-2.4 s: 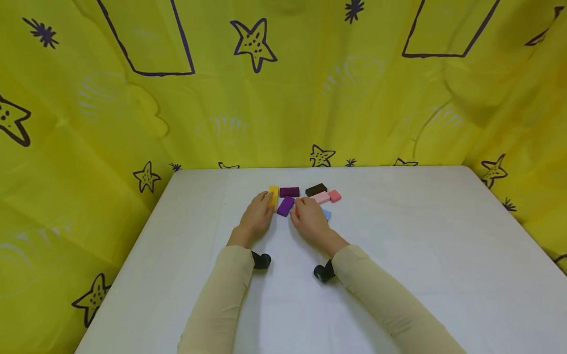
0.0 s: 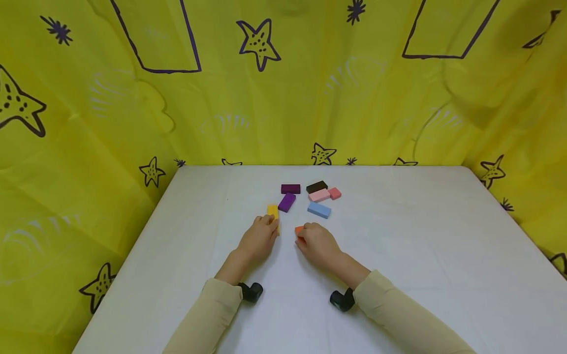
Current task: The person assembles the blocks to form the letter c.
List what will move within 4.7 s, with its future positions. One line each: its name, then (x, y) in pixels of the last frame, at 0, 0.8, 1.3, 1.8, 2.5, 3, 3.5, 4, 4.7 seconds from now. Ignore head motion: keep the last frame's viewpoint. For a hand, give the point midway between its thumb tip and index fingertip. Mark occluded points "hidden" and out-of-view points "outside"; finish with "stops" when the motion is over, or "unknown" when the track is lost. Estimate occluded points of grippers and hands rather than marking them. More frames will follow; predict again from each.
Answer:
yellow block: (274, 216) (283, 224) (291, 226) (296, 228) (301, 232) stops
orange block: (299, 232) (304, 243) (309, 249) (311, 254) (311, 262) (308, 265) stops
left hand: (282, 226) (291, 241) (299, 243) (305, 242) (309, 247) stops
right hand: (302, 241) (307, 252) (311, 258) (314, 263) (314, 271) (311, 275) (308, 275) stops

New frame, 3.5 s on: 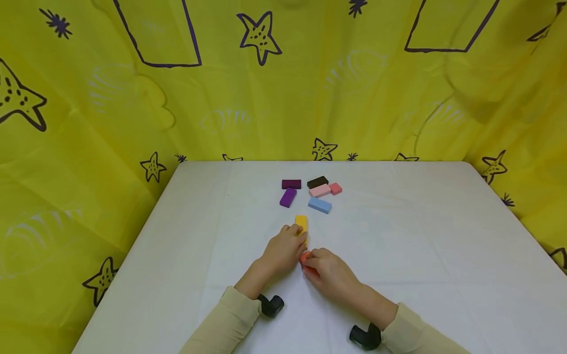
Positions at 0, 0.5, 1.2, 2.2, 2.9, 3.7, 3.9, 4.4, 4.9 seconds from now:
light blue block: (320, 205) (320, 205) (320, 205) (320, 205) (316, 203) (312, 204) (312, 205) stops
right hand: (308, 270) (306, 269) (306, 267) (306, 254) (323, 212) (322, 210) (322, 209) stops

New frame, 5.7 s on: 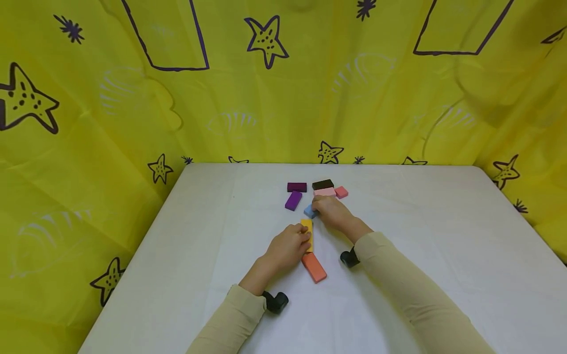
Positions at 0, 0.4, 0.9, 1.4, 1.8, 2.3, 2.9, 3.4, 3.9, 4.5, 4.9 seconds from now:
left hand: (315, 240) (315, 240) (316, 240) (315, 240) (315, 240) (315, 239) (313, 238) (315, 262) (322, 278) stops
right hand: (319, 212) (317, 214) (318, 214) (318, 214) (318, 215) (318, 216) (331, 197) (332, 196) (328, 197) (327, 199) (332, 202)

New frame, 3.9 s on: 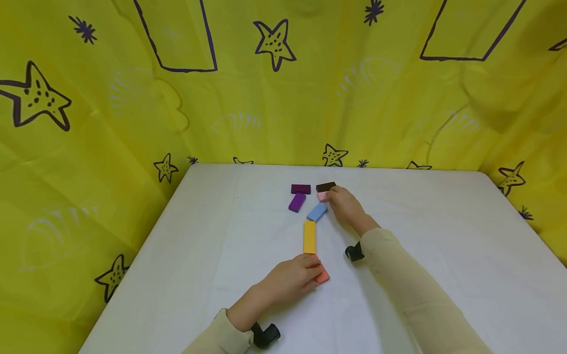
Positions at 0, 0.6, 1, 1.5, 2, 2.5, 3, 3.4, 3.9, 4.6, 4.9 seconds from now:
light pink rectangular block: (323, 197) (325, 197) (329, 199) (332, 203) (338, 214) (338, 223) (337, 231) (338, 239) (339, 250) (339, 259) (340, 261)
right hand: (331, 200) (330, 201) (336, 205) (339, 208) (344, 220) (344, 228) (344, 237) (346, 247) (347, 258) (348, 269) (349, 270)

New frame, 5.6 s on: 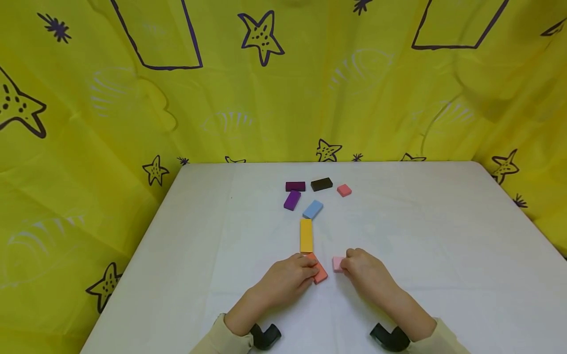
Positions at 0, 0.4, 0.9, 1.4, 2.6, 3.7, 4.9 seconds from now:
light pink rectangular block: (338, 264) (338, 268) (336, 274) (335, 279) (333, 282) (333, 281) (343, 283)
right hand: (349, 273) (348, 277) (347, 282) (348, 287) (345, 290) (340, 289) (333, 222)

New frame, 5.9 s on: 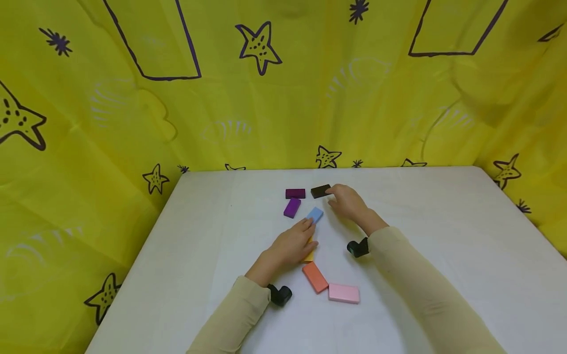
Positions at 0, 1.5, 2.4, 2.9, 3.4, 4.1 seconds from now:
dark brown block: (321, 191) (318, 197) (321, 203) (323, 205) stops
right hand: (332, 198) (328, 200) (331, 206) (333, 208) stops

